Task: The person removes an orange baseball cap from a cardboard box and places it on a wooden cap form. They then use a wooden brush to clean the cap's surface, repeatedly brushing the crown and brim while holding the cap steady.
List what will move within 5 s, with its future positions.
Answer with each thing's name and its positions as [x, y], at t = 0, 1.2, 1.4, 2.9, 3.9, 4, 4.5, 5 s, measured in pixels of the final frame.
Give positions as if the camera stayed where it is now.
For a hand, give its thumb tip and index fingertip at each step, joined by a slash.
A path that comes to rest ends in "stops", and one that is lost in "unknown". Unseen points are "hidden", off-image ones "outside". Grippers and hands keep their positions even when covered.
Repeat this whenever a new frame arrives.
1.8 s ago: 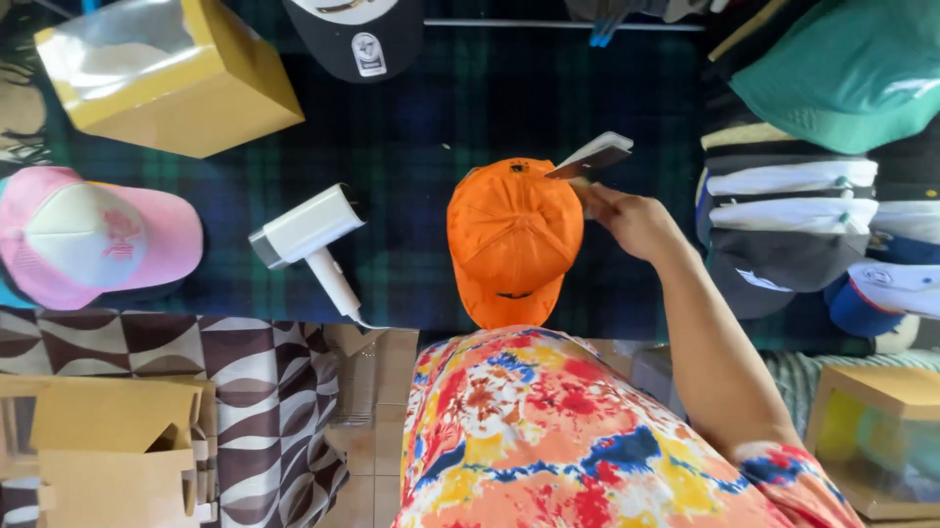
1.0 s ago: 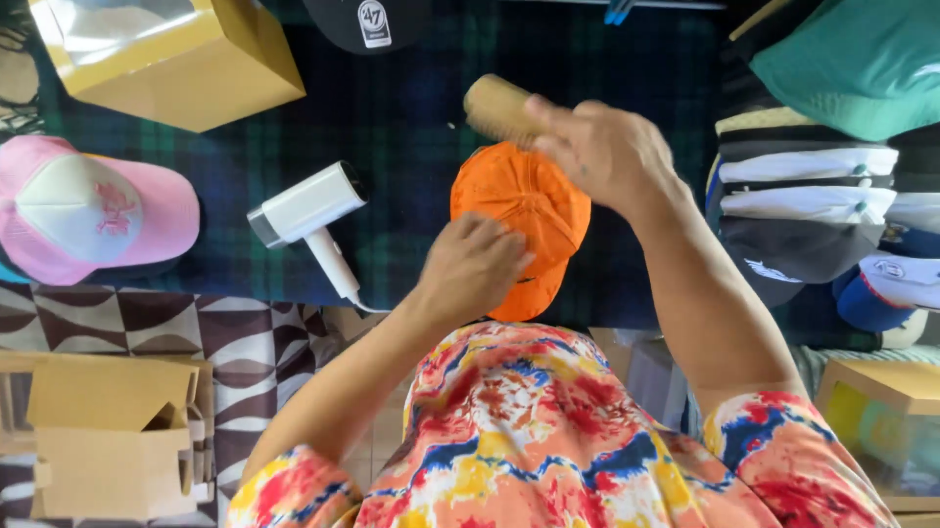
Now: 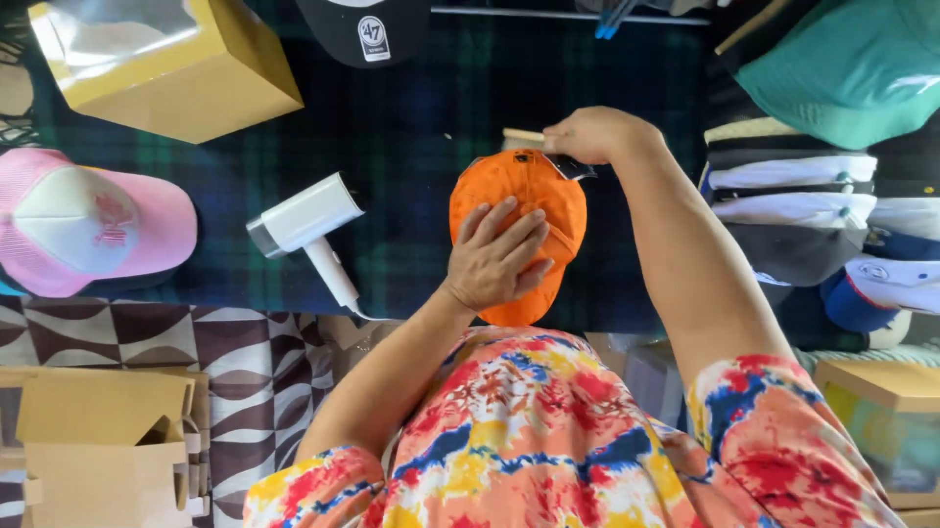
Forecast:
wooden brush: [535, 141] [564, 224] [597, 209] [518, 194] [505, 146] [515, 164] [486, 188] [493, 195]
left hand: [555, 265]/[551, 231] [492, 279]/[484, 270] [486, 280]/[476, 270] [478, 188]/[483, 163] [478, 176]/[482, 149] [480, 177]/[482, 155] [473, 228]/[457, 197] [470, 241]/[460, 208]
right hand: [551, 151]/[545, 139] [584, 263]/[590, 234] [610, 247]/[624, 219] [569, 182]/[583, 164] [530, 235]/[537, 225] [529, 234]/[537, 224] [530, 232]/[544, 214] [535, 230]/[544, 214]

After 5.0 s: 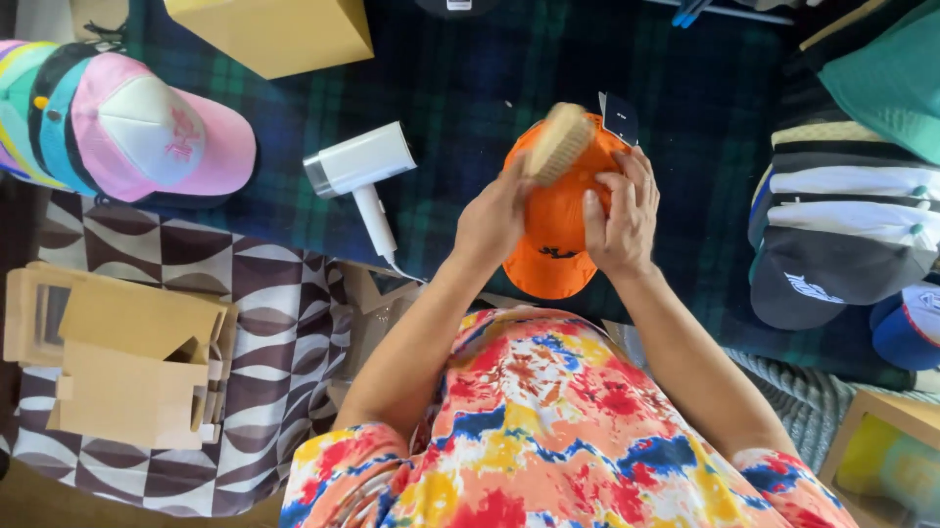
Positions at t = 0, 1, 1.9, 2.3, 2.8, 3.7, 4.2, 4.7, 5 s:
wooden brush: [551, 151] [504, 130] [549, 100] [504, 131] [482, 191] [578, 199] [508, 187] [572, 139] [585, 118]
left hand: [520, 194]/[514, 162] [486, 152]/[483, 140] [522, 124]/[522, 104] [488, 147]/[485, 132] [477, 228]/[466, 201] [531, 235]/[549, 207] [501, 233]/[491, 196] [527, 172]/[540, 138] [529, 138]/[546, 111]
right hand: [588, 190]/[599, 176] [595, 189]/[600, 175] [587, 201]/[613, 161] [620, 168]/[635, 134] [615, 161]/[632, 142] [626, 162]/[637, 145] [620, 160]/[637, 144] [638, 158]/[637, 145] [641, 155]/[641, 143]

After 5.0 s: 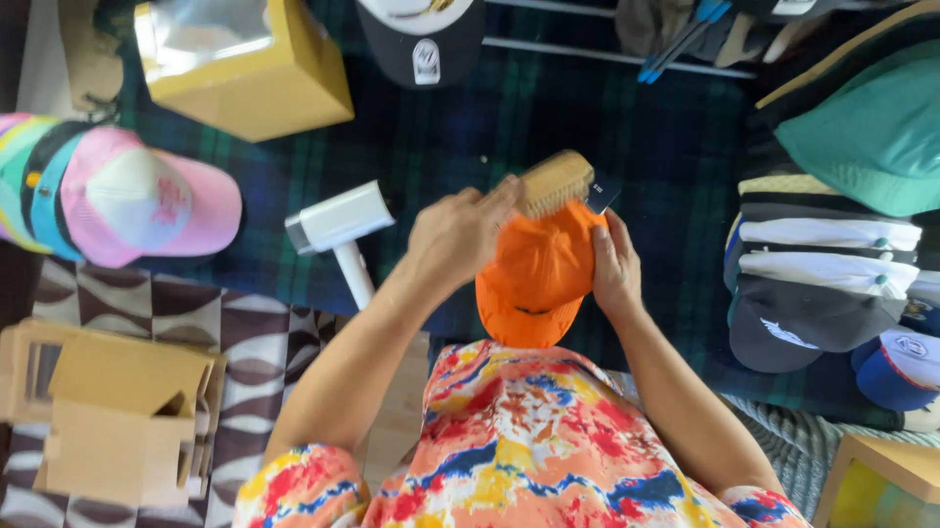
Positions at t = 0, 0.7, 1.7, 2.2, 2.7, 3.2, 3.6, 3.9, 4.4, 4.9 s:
wooden brush: [545, 188] [473, 203] [448, 256] [539, 245] [641, 134] [590, 225] [610, 230] [635, 237] [563, 171] [585, 179]
left hand: [492, 207]/[509, 181] [457, 231]/[449, 216] [454, 297]/[449, 291] [528, 288]/[515, 251] [617, 213]/[591, 153] [555, 229]/[555, 226] [572, 197]/[543, 168] [573, 211]/[588, 175] [568, 269]/[580, 247] [557, 261]/[577, 243]
right hand: [602, 220]/[605, 203] [595, 222]/[598, 205] [582, 258]/[602, 246] [578, 284]/[571, 243] [658, 177]/[660, 155] [615, 253]/[618, 230] [642, 259]/[638, 235] [655, 270]/[656, 250] [596, 188]/[586, 168] [602, 175]/[598, 173]

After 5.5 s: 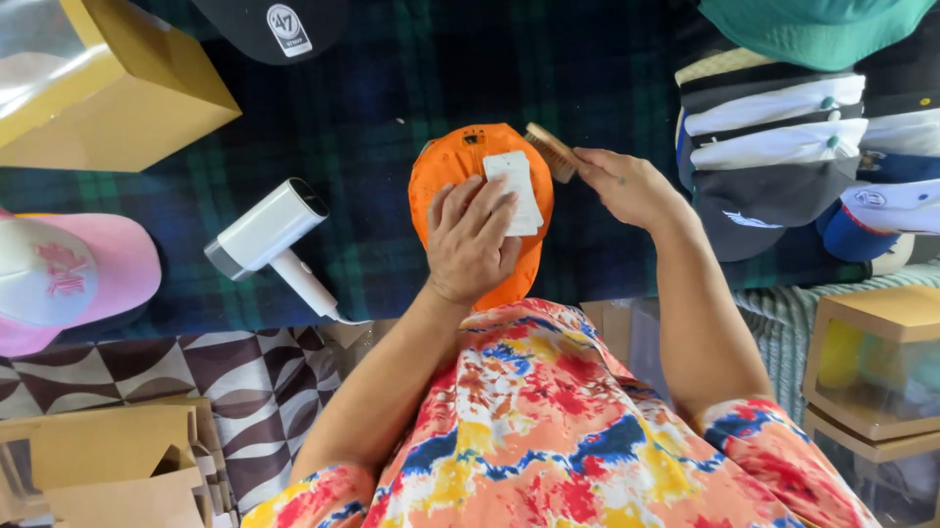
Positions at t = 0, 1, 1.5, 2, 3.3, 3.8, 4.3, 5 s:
wooden brush: [557, 154] [571, 189] [540, 212] [547, 228] [451, 294] [596, 248] [601, 236] [564, 251]
left hand: [510, 224]/[522, 196] [444, 192]/[440, 159] [458, 270]/[458, 265] [457, 267]/[461, 263] [410, 277]/[446, 291] [451, 267]/[460, 271] stops
right hand: [589, 159]/[581, 145] [586, 226]/[587, 197] [557, 259]/[559, 240] [573, 256]/[580, 251] [477, 326]/[495, 327] [609, 275]/[621, 266] [608, 263]/[620, 253] [580, 265]/[596, 258]

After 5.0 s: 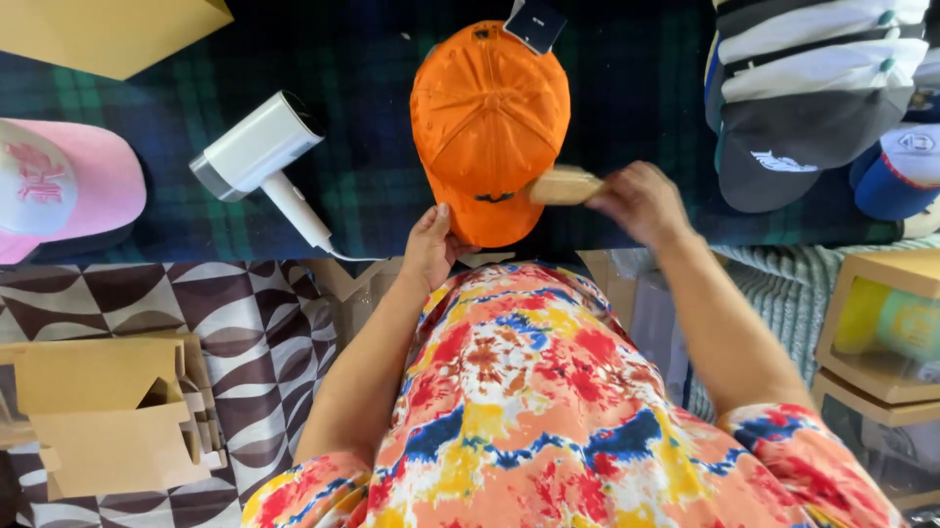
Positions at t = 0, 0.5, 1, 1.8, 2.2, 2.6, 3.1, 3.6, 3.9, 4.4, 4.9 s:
wooden brush: [573, 188] [453, 237] [594, 183] [609, 133] [621, 107] [616, 130] [599, 187] [528, 202] [543, 164] [554, 148] [598, 120]
left hand: [447, 206]/[454, 212] [398, 205]/[455, 219] [451, 212]/[459, 211] stops
right hand: [589, 203]/[607, 197] [482, 252]/[497, 247] [608, 213]/[630, 204] [596, 187]/[614, 177] [618, 155]/[627, 167] [619, 179]/[641, 187] [618, 202]/[629, 193] [572, 201]/[583, 188] [569, 187]/[580, 182] [574, 192]/[564, 198] [594, 163]/[592, 169]

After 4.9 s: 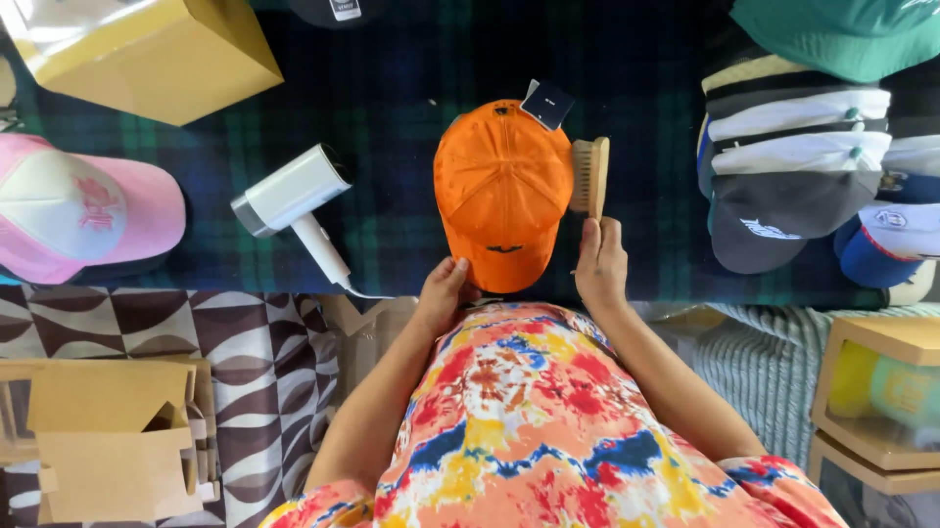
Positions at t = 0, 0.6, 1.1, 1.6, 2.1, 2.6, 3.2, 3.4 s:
wooden brush: [592, 183] [581, 196] [599, 209] [586, 199] [612, 180] [483, 203] [559, 246] [397, 187]
left hand: [463, 258]/[467, 263] [461, 259]/[467, 264] [463, 258]/[468, 263] [463, 259]/[469, 263] [462, 259]/[464, 272] [497, 233]/[488, 250] [520, 264]/[502, 240] [410, 215]/[389, 207]
right hand: [589, 220]/[586, 225] [589, 230]/[579, 233] [594, 246]/[588, 245] [596, 211]/[592, 223] [605, 227]/[606, 226] [574, 195]/[571, 191] [544, 138]/[537, 134] [546, 138]/[538, 131]

